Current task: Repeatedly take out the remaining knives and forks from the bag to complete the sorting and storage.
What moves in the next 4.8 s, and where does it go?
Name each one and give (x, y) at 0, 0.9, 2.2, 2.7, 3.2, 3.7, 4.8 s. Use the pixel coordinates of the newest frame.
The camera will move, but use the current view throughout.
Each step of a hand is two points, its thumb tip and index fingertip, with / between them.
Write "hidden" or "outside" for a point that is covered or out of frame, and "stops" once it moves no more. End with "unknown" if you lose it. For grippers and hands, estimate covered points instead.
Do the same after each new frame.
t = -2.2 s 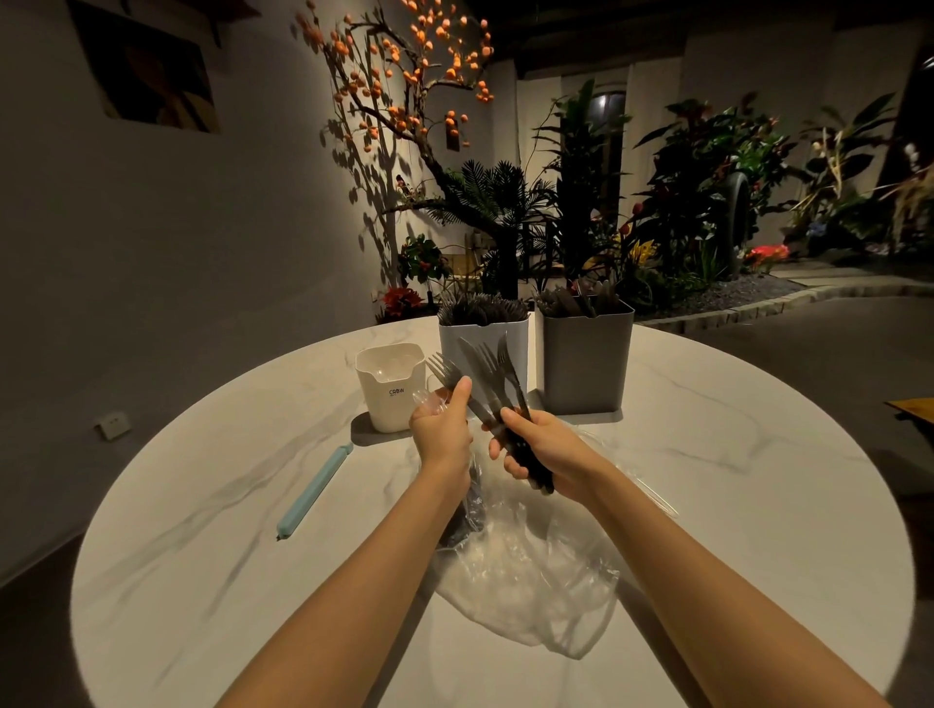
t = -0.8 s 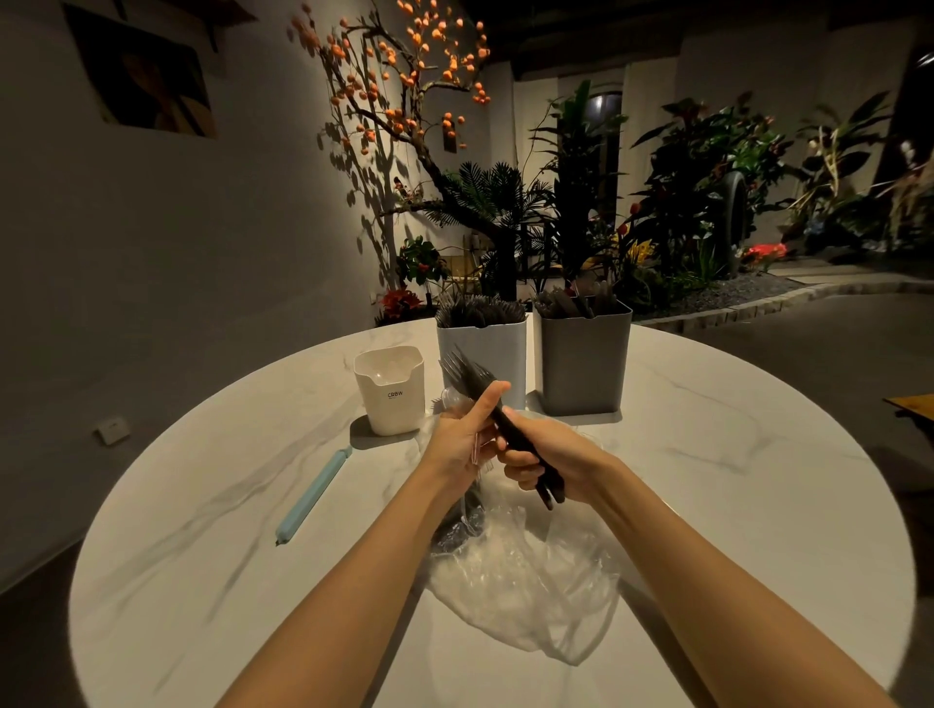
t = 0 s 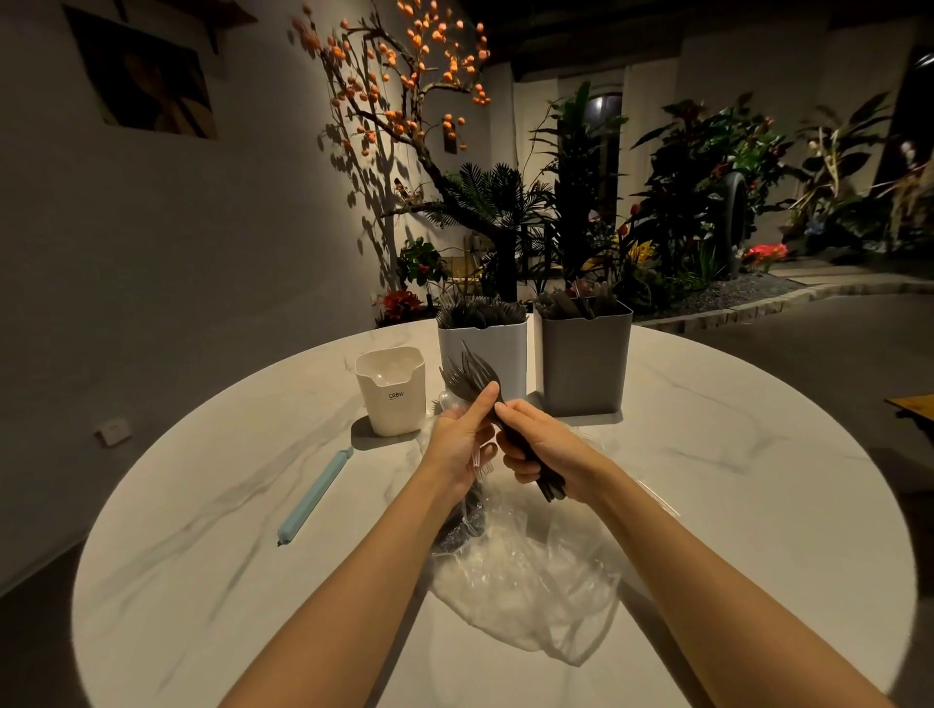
bunch of dark plastic forks: (502, 420) (499, 420) (497, 405) (512, 362) (535, 326) (536, 319) (522, 344)
dark plastic knife: hidden hidden (512, 394) (541, 350) (624, 260) (592, 292) hidden
clear plastic fork: (448, 409) (448, 409) (464, 391) (483, 330) (506, 302) (510, 301) (486, 308)
left hand: (499, 389)/(505, 402) (495, 395)/(501, 411) (508, 383)/(515, 394) (517, 335)/(524, 354) (539, 308)/(544, 322) (539, 307)/(544, 319) (513, 310)/(516, 329)
right hand: (492, 403)/(495, 428) (508, 400)/(503, 419) (511, 391)/(509, 406) (535, 334)/(523, 353) (626, 262)/(602, 272) (583, 308)/(587, 298) (507, 334)/(503, 346)

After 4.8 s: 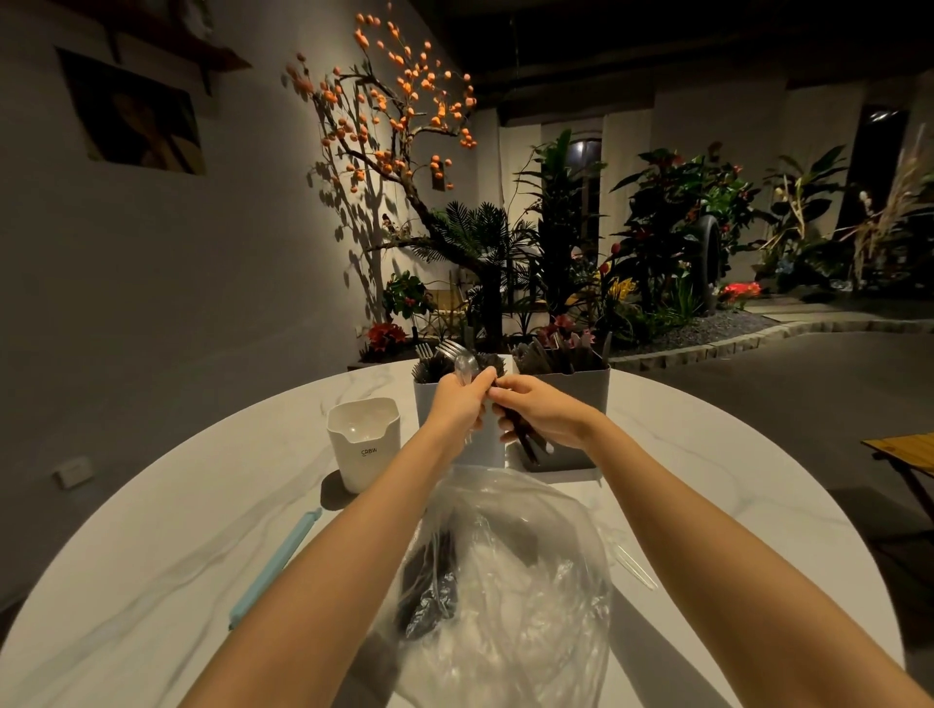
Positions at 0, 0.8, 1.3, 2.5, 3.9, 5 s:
bunch of dark plastic forks: (499, 401) (499, 365) (520, 313) (473, 365) hidden hidden
clear plastic fork: (463, 363) (430, 370) (433, 380) (434, 380) (392, 410) (370, 413)
left hand: (490, 366)/(493, 385) (452, 372)/(461, 374) (437, 387)/(455, 377) (437, 382)/(456, 377) (367, 368)/(415, 409) (338, 391)/(347, 395)
right hand: (484, 391)/(480, 404) (492, 345)/(475, 369) (514, 301)/(511, 316) (480, 355)/(482, 354) (399, 399)/(394, 410) (382, 389)/(377, 396)

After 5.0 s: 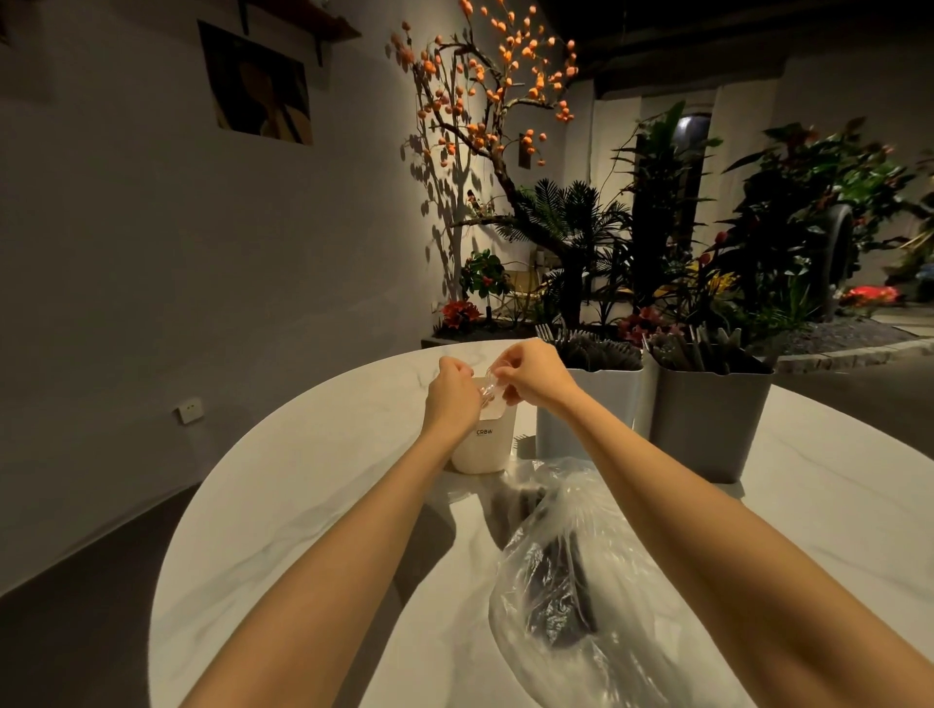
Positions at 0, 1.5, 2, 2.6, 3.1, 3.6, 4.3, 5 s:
clear plastic bag: (584, 591) (584, 591) (584, 591) (584, 591) (607, 579) (634, 587) (645, 600) (641, 596)
clear plastic fork: (489, 393) (483, 373) hidden hidden hidden hidden hidden hidden
left hand: (459, 367)/(467, 372) (470, 354)/(478, 360) (527, 384)/(546, 417) (583, 476)/(578, 476) (526, 518)/(511, 509) (528, 531)/(558, 523) (587, 594)/(591, 556) (541, 584)/(559, 559)
right hand: (503, 369)/(497, 376) (486, 354)/(485, 350) (545, 406)/(554, 406) (607, 475)/(605, 495) (618, 539)/(604, 548) (600, 536)/(613, 558) (611, 591)/(595, 548) (576, 575)/(596, 564)

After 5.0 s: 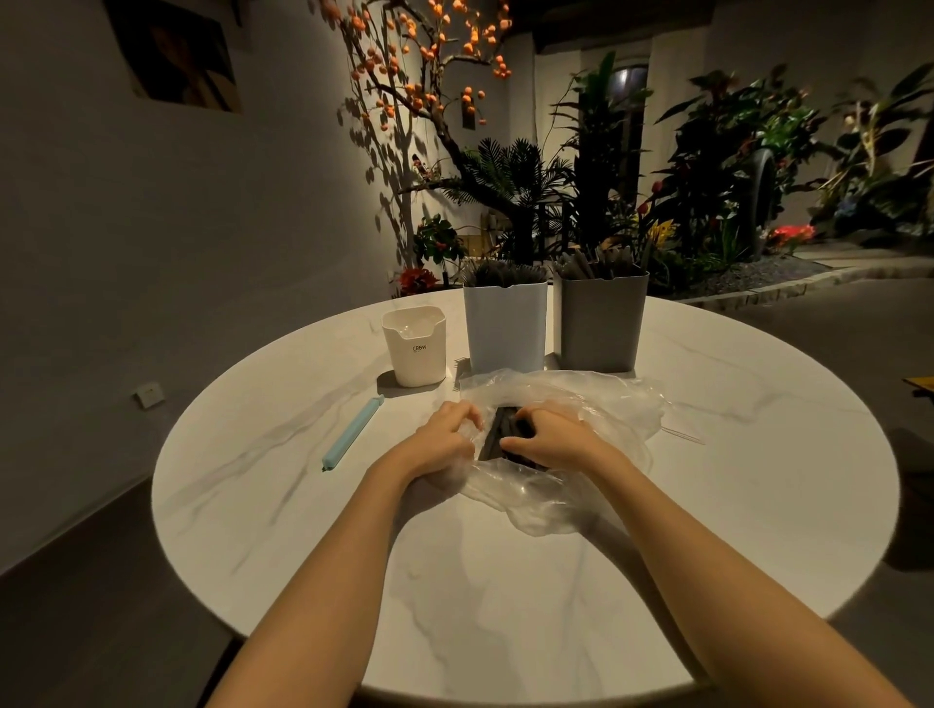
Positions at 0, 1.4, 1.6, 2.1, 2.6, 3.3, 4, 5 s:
clear plastic bag: (552, 455) (544, 449) (535, 437) (532, 435) (537, 443) stops
bunch of dark plastic forks: (511, 435) (535, 410) (532, 410) (529, 408) (529, 431) (513, 385) (459, 390) (447, 398)
dark plastic knife: hidden hidden hidden hidden hidden hidden (534, 362) (521, 387)
left hand: (470, 450)/(484, 431) (484, 417)/(482, 394) (473, 419)/(467, 395) (452, 393)/(455, 369) (433, 365)/(460, 352) (489, 379)/(505, 392) (450, 368)/(476, 380) (479, 382)/(472, 393)
right hand: (497, 441)/(515, 435) (539, 420)/(536, 429) (538, 418)/(534, 434) (545, 420)/(531, 432) (553, 435)/(543, 451) (531, 404)/(518, 406) (533, 388)/(522, 400) (571, 372)/(548, 377)

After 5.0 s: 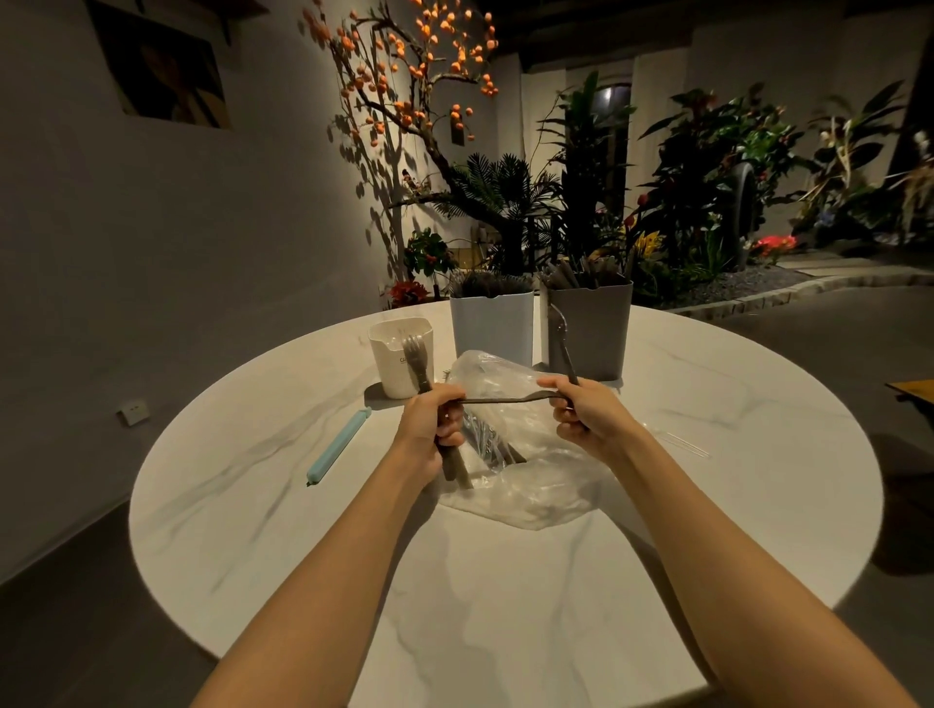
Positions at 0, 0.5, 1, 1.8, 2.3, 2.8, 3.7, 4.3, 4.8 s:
bunch of dark plastic forks: (433, 409) (453, 414) (473, 413) (482, 415) (491, 417) (500, 386) (497, 308) (470, 231) (469, 229)
dark plastic knife: (508, 397) (509, 403) (491, 406) (483, 393) (488, 389) (506, 364) (566, 296) (578, 259) (627, 225)
left hand: (466, 392)/(459, 403) (461, 368)/(493, 405) (499, 397)/(513, 403) (475, 379)/(495, 384) (492, 381)/(499, 388) (508, 372)/(514, 368) (502, 282)/(512, 287) (476, 231)/(489, 236) (476, 236)/(491, 248)
right hand: (558, 381)/(535, 386) (566, 376)/(549, 378) (555, 377)/(529, 378) (489, 409)/(476, 423) (498, 375)/(489, 376) (490, 351)/(502, 366) (565, 269)/(563, 269) (588, 240)/(589, 240) (627, 220)/(625, 222)

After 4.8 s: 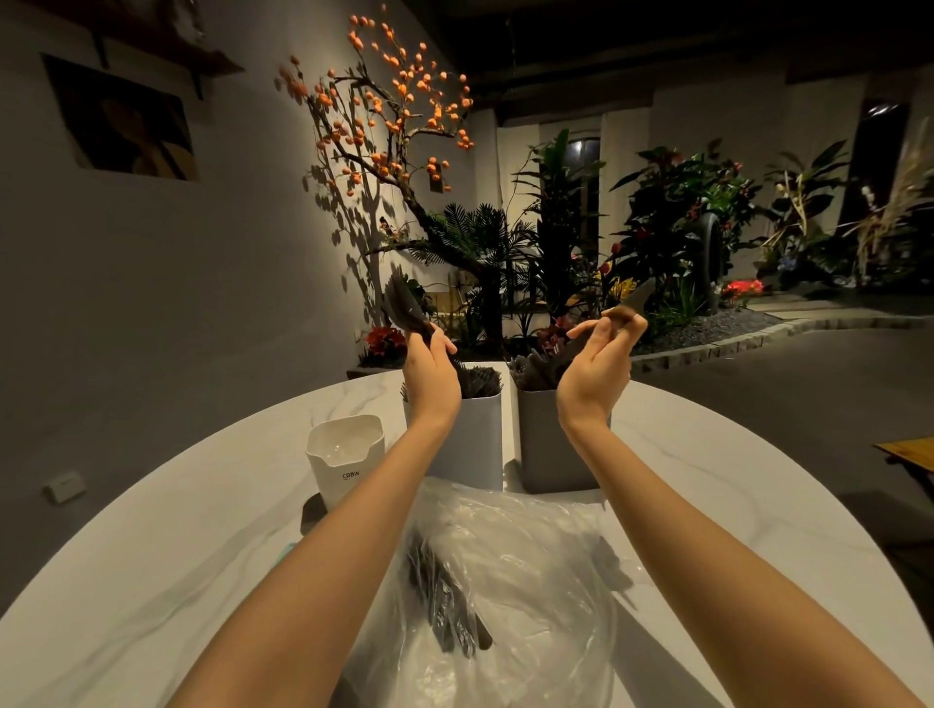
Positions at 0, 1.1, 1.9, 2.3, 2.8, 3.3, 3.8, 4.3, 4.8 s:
bunch of dark plastic forks: (423, 324) (457, 370) hidden hidden hidden hidden hidden hidden hidden
left hand: (432, 332)/(449, 347) (466, 376)/(458, 377) (490, 398)/(492, 360) (481, 392)/(483, 394) (437, 453)/(438, 480) (434, 529)/(434, 555) (418, 576)/(412, 513) (393, 553)/(395, 503) (418, 554)/(410, 508)
right hand: (606, 320)/(603, 319) (534, 386)/(528, 351) (534, 393)/(531, 347) (505, 384)/(496, 370) (457, 456)/(467, 460) (459, 523)/(467, 533) (527, 525)/(515, 487) (500, 539)/(489, 502) (458, 545)/(465, 552)

